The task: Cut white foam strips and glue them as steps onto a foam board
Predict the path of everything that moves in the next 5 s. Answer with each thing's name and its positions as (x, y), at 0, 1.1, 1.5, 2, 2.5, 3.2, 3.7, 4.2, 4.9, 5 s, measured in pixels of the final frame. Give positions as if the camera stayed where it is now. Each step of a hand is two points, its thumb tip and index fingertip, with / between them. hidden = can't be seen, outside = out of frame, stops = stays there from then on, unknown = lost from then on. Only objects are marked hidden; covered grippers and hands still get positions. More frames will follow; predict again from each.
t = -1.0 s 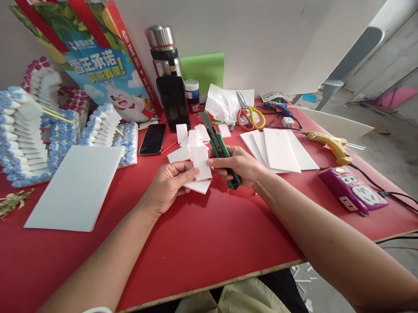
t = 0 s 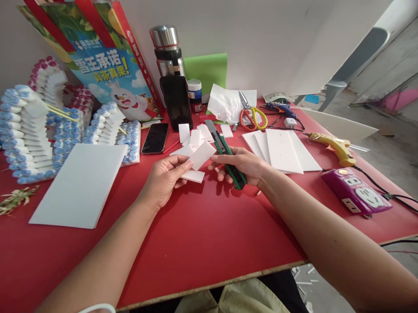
green utility knife: (225, 155) (227, 150) (221, 152) (216, 154) (227, 141) (213, 149) (205, 158) (209, 156) (206, 160) (206, 159)
bunch of small white foam rectangles: (202, 156) (208, 151) (202, 157) (198, 161) (202, 166) (209, 164) (203, 172) (199, 168) (201, 170) (202, 172)
small white foam rectangle: (193, 176) (178, 155) (188, 158) hidden hidden hidden hidden hidden hidden hidden
left hand: (195, 162)/(193, 163) (180, 157)/(181, 148) (193, 158)/(197, 151) (201, 163)/(207, 161) (200, 168)/(208, 163) (205, 166)/(214, 170) (203, 169)/(212, 168) (191, 156)/(205, 162) (197, 164)/(208, 165) (205, 172)/(211, 166)
right hand: (211, 159)/(213, 160) (213, 154)/(219, 158) (206, 159)/(212, 160) (200, 167)/(206, 165) (210, 165)/(210, 152) (204, 177)/(205, 160) (197, 187)/(203, 176) (206, 182)/(205, 167) (209, 180)/(210, 174) (210, 178)/(204, 171)

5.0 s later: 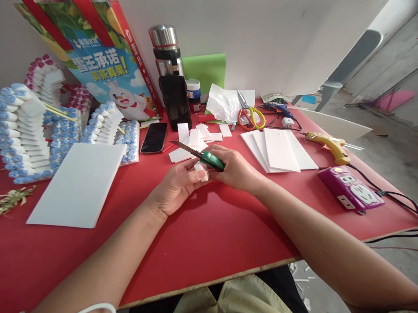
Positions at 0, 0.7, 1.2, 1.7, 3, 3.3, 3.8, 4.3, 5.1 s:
green utility knife: (206, 157) (216, 160) (216, 159) (234, 136) (187, 155) (182, 156) (182, 158) (189, 165) (212, 151)
bunch of small white foam rectangles: (201, 170) (198, 159) (199, 158) (171, 148) (181, 152) (178, 152) (179, 151) (183, 157) (190, 163)
left hand: (205, 170)/(211, 164) (210, 176)/(202, 147) (211, 177)/(200, 145) (184, 159)/(165, 135) (186, 155)/(193, 147) (182, 155)/(186, 146) (182, 155)/(187, 146) (183, 157)/(196, 150) (188, 169)/(203, 154)
right hand: (209, 176)/(204, 170) (201, 172)/(211, 175) (201, 171)/(209, 176) (228, 156)/(234, 155) (217, 158)/(211, 154) (221, 162)/(220, 162) (271, 217)/(256, 189) (380, 238)/(369, 222) (215, 133)/(208, 140)

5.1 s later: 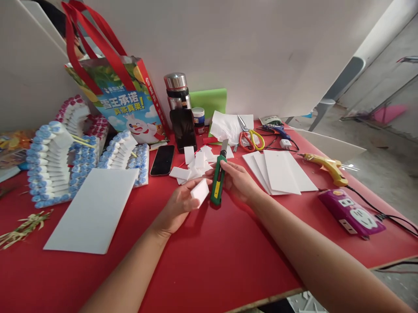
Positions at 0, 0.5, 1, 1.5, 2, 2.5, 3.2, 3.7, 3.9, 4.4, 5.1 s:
green utility knife: (218, 177) (220, 184) (222, 184) (221, 185) (221, 184) (221, 183) (221, 181) (240, 170) (247, 169) (240, 176) (240, 176)
bunch of small white foam rectangles: (200, 191) (189, 183) (192, 183) (191, 182) (191, 183) (195, 182) (203, 181) (190, 177) (190, 173) (196, 174) (168, 163)
narrow white foam sheet: (281, 171) (281, 171) (281, 171) (281, 171) (281, 171) (281, 171) (281, 171) (281, 171) (281, 171) (286, 169) (276, 154)
left hand: (199, 199)/(211, 181) (189, 188)/(200, 176) (189, 186)/(202, 175) (188, 185)/(202, 175) (186, 183)/(199, 174) (186, 179)/(204, 174) (200, 182)/(203, 196) (189, 180)/(186, 171) (191, 180)/(185, 170) (197, 184)/(191, 170) (164, 173)/(162, 166)
right hand: (221, 160)/(214, 166) (216, 176)/(214, 173) (217, 168)/(212, 176) (220, 167)/(209, 173) (219, 168)/(210, 174) (218, 169)/(211, 175) (207, 182)/(217, 183) (230, 167)/(235, 169) (247, 174)/(247, 172) (249, 161)/(253, 160) (270, 146)/(274, 144)

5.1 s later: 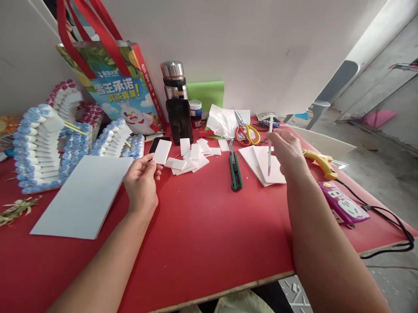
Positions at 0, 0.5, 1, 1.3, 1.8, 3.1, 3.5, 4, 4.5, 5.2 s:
bunch of small white foam rectangles: (161, 151) (170, 164) (186, 165) (189, 164) (194, 173) (170, 170) (164, 170) (171, 167) (176, 170) (178, 171)
narrow white foam sheet: (270, 148) (277, 164) (263, 162) stops
left hand: (157, 161)/(155, 154) (179, 167)/(168, 152) (185, 172)/(188, 160) (192, 173)/(193, 158) (204, 182)/(201, 174) (187, 169)/(181, 170) (183, 166)/(176, 167) (182, 165)/(179, 159) (193, 171)/(183, 166) (194, 180)/(183, 163)
right hand: (263, 139)/(268, 138) (238, 149)/(244, 141) (226, 157)/(225, 150) (221, 157)/(219, 147) (196, 180)/(188, 162) (199, 156)/(195, 146) (199, 161)/(186, 159) (183, 172)/(174, 153) (183, 152)/(192, 141) (197, 157)/(194, 157)

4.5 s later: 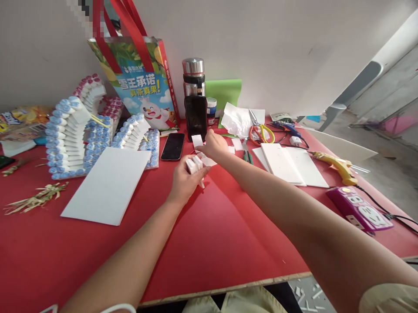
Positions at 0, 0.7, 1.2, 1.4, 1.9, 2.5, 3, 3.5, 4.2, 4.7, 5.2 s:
bunch of small white foam rectangles: (194, 164) (196, 166) (185, 161) (184, 160) (183, 160) (183, 161) (189, 163) (201, 166) (205, 168) (205, 169) (196, 169)
left hand: (211, 167)/(200, 161) (212, 175)/(200, 158) (203, 165)/(190, 151) (201, 164)/(188, 151) (202, 162)/(187, 151) (201, 163)/(190, 154) (208, 167)/(198, 160) (214, 176)/(208, 167) (214, 178)/(208, 160) (218, 178)/(210, 160) (211, 175)/(207, 167)
right hand: (198, 148)/(207, 138) (212, 154)/(209, 153) (214, 160)/(211, 150) (217, 158)/(214, 151) (213, 153)/(212, 150) (204, 161)/(211, 162) (206, 165)/(211, 161) (206, 171)/(205, 165) (203, 181)/(205, 153) (198, 179)/(209, 147) (193, 198)/(186, 160)

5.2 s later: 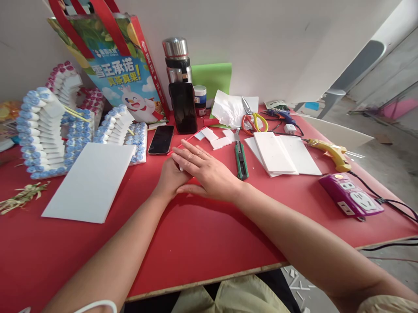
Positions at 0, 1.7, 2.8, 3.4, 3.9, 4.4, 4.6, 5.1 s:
bunch of small white foam rectangles: (182, 163) (163, 152) (173, 153) (170, 154) (170, 153) (169, 153) (168, 153) (179, 155)
left hand: (198, 168)/(195, 160) (177, 148)/(170, 139) (186, 154)/(181, 143) (184, 151)/(177, 143) (184, 150)/(177, 143) (182, 150)/(176, 142) (182, 149)/(176, 142) (190, 156)/(183, 147)
right hand: (176, 193)/(168, 153) (188, 219)/(185, 219) (204, 129)/(208, 126) (206, 138)/(204, 135) (209, 136)/(204, 137) (208, 146)/(194, 144) (208, 146)/(198, 145) (192, 151)/(188, 139)

